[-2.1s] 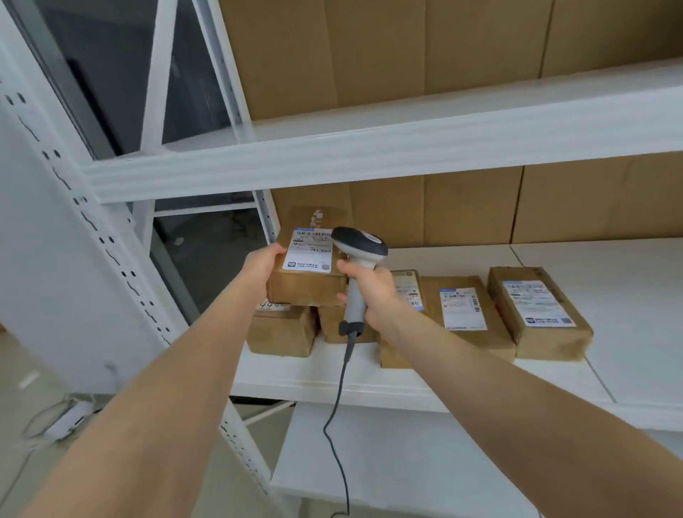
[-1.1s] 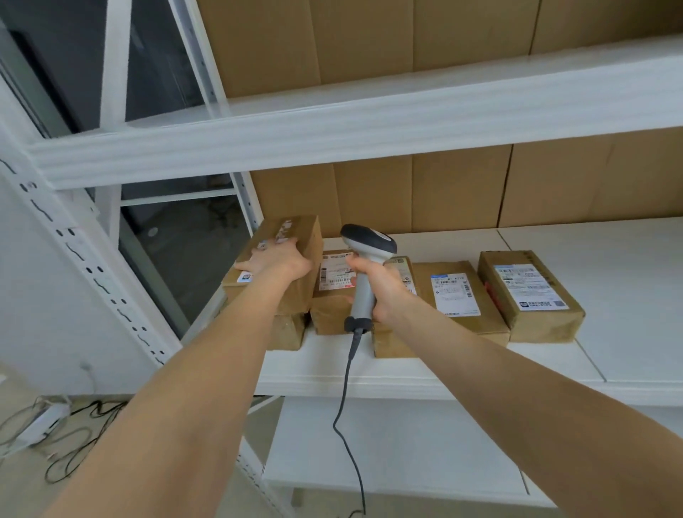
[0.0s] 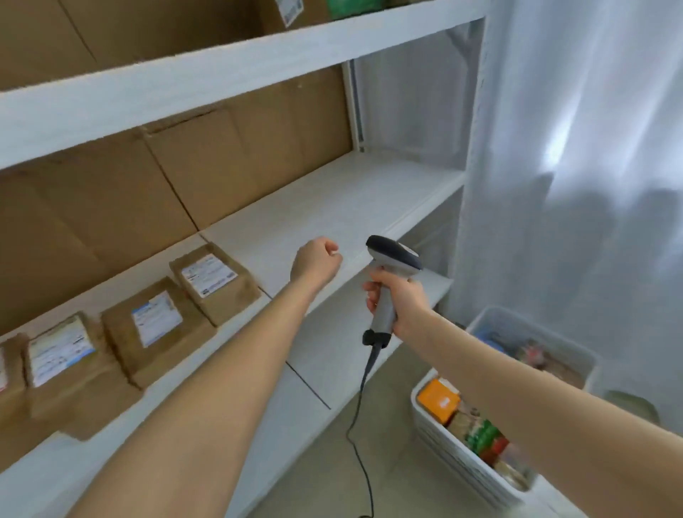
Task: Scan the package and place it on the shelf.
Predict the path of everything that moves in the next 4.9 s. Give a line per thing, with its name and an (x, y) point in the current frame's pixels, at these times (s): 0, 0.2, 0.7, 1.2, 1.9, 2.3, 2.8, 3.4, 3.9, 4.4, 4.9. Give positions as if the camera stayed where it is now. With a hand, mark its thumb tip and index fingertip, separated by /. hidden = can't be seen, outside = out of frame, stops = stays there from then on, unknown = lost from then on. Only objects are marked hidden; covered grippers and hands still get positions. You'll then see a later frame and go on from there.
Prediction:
handheld barcode scanner: (391, 276) (502, 287) (600, 305) (522, 357) (473, 392) (508, 363) (572, 301) (612, 249) (614, 243) (605, 246) (615, 249)
orange box: (439, 399) (439, 399) (439, 399) (439, 399) (445, 400) (474, 366) (528, 296) (543, 236) (548, 237) (545, 239) (524, 240)
left hand: (334, 252)/(335, 246) (434, 274)/(432, 268) (521, 311)/(511, 301) (471, 368)/(455, 356) (447, 388)/(430, 388) (459, 338)/(450, 349) (508, 276)/(493, 285) (514, 234)/(520, 241) (539, 231)/(526, 249) (543, 220)/(514, 231) (525, 251)/(488, 233)
right hand: (368, 278)/(371, 278) (477, 285)/(481, 284) (575, 301)/(578, 303) (506, 356)/(507, 358) (463, 387)/(461, 392) (496, 354)/(494, 361) (551, 311)/(554, 305) (590, 245)/(582, 246) (585, 243)/(583, 240) (577, 252)/(582, 248) (593, 256)/(591, 255)

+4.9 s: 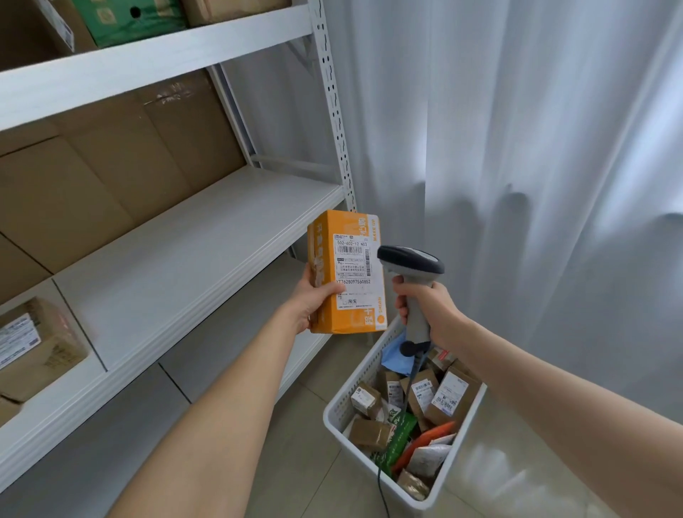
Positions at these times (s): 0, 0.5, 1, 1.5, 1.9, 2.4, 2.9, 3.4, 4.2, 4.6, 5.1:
handheld barcode scanner: (413, 282) (401, 283) (413, 281) (414, 279) (430, 283) (443, 270) (447, 273) (461, 264) (416, 284) stops
orange box: (347, 272) (356, 276) (357, 275) (357, 273) (367, 259) (374, 238) (378, 236) (383, 221) (362, 269) (358, 273) (352, 275)
left hand: (345, 286)/(321, 265) (356, 290)/(331, 266) (355, 288)/(331, 266) (356, 286)/(331, 265) (372, 284)/(342, 252) (356, 208)/(347, 214) (368, 213)/(334, 202) (345, 196)/(335, 168) (340, 264)/(328, 274) (335, 269)/(324, 278) (328, 271)/(318, 281)
right hand: (394, 291)/(393, 289) (381, 294)/(386, 295) (393, 292)/(397, 295) (393, 288)/(394, 289) (401, 287)/(409, 284) (415, 283)/(423, 272) (417, 277)/(426, 270) (431, 275)/(440, 261) (399, 293)/(399, 293) (398, 297)/(402, 299) (395, 297)/(398, 300)

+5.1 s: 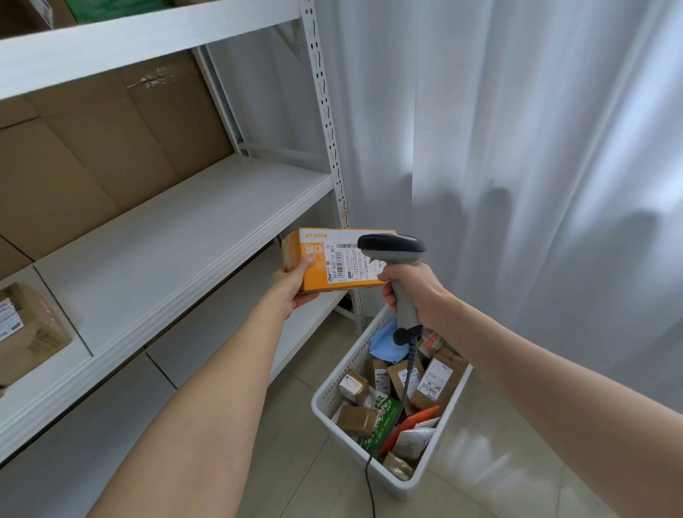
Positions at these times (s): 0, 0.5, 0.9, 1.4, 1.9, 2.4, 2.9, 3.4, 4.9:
handheld barcode scanner: (396, 268) (372, 257) (232, 255) outside outside outside (75, 290) (343, 285) (469, 356)
orange box: (338, 260) (319, 257) (169, 237) outside outside outside outside hidden hidden
left hand: (315, 256)/(306, 266) (294, 255)/(290, 270) (144, 258)/(163, 282) outside outside outside (38, 296)/(46, 294) (306, 275)/(312, 272) (426, 356)/(426, 351)
right hand: (380, 280)/(383, 282) (352, 266)/(354, 264) (205, 270)/(210, 259) outside outside outside (32, 298)/(63, 296) (317, 282)/(325, 289) (453, 350)/(458, 351)

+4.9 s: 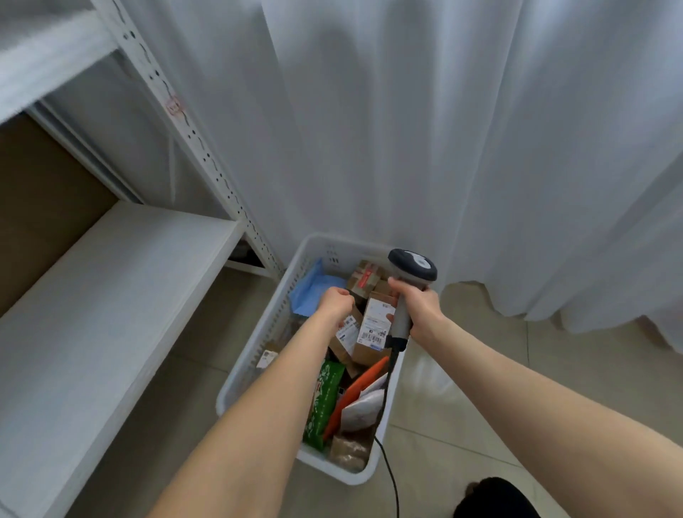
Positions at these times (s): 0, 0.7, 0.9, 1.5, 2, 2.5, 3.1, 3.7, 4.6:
handheld barcode scanner: (410, 284) (396, 304) (394, 298) (322, 218) (150, 131) outside outside hidden hidden
flat brown box with blue-and-white label: (377, 327) (369, 323) (360, 321) (254, 269) outside outside outside outside outside
left hand: (349, 302)/(349, 294) (370, 317)/(370, 313) (355, 303)/(351, 303) (223, 215)/(209, 204) outside unknown
right hand: (384, 283)/(393, 282) (381, 303)/(387, 305) (375, 294)/(381, 294) (290, 202)/(300, 221) (55, 90)/(115, 152) outside outside unknown

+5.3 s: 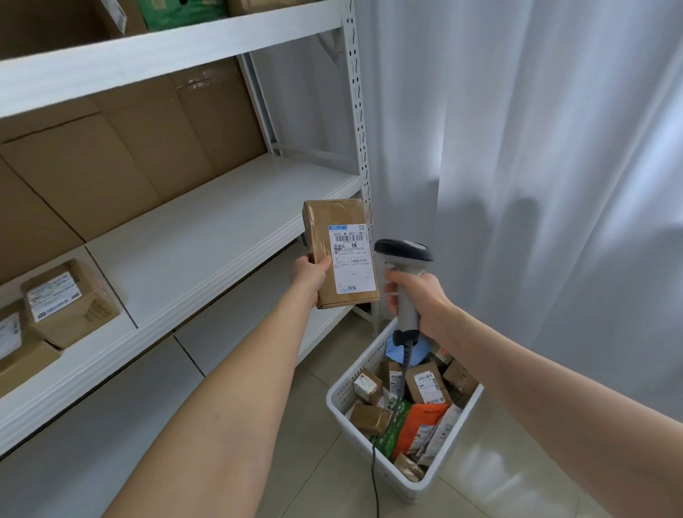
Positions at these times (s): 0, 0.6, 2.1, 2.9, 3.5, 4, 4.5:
handheld barcode scanner: (404, 272) (251, 264) (121, 291) (435, 320) (451, 372) (451, 379) (448, 319)
flat brown box with blue-and-white label: (341, 253) (173, 258) outside hidden hidden hidden hidden
orange padded mailer: (420, 429) (420, 429) (420, 429) (420, 429) (420, 429) (415, 416) (392, 331)
left hand: (329, 255)/(324, 257) (169, 274)/(153, 269) (82, 296)/(96, 281) (392, 329)/(393, 319) (422, 399)/(422, 397) (414, 397)/(416, 396) (373, 309)/(382, 301)
right hand: (382, 275)/(388, 279) (223, 279)/(238, 274) (97, 303)/(108, 297) (416, 324)/(420, 326) (435, 369)/(439, 372) (438, 378)/(443, 380) (430, 320)/(436, 320)

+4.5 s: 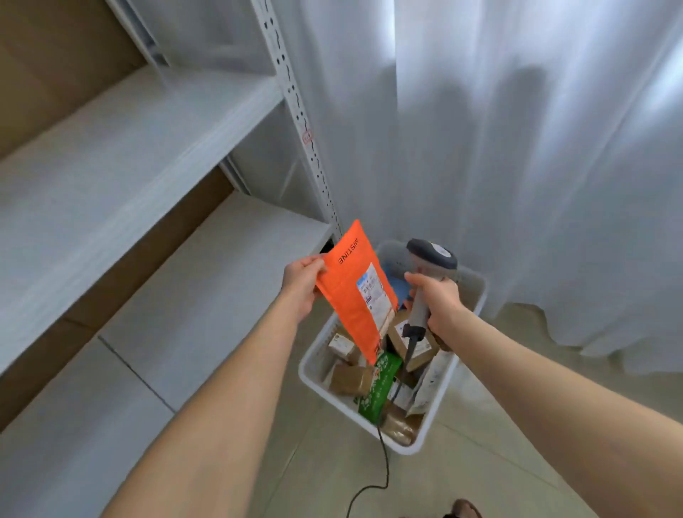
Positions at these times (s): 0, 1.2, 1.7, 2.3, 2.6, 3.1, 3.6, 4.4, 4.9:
handheld barcode scanner: (428, 273) (375, 243) (380, 255) (386, 254) (388, 253) (401, 254) (356, 256) outside outside
orange padded mailer: (359, 289) (317, 211) (318, 206) (315, 204) (320, 206) (320, 206) (286, 215) outside outside
left hand: (322, 276)/(331, 263) (275, 239)/(270, 229) (280, 231)/(272, 226) (277, 231)/(270, 224) (284, 231)/(274, 225) (282, 231)/(272, 224) (237, 245)/(229, 235) outside outside
right hand: (403, 278)/(412, 277) (336, 265)/(340, 258) (339, 274)/(346, 278) (347, 272)/(349, 277) (344, 271)/(352, 274) (361, 275)/(365, 280) (309, 279)/(318, 273) outside outside

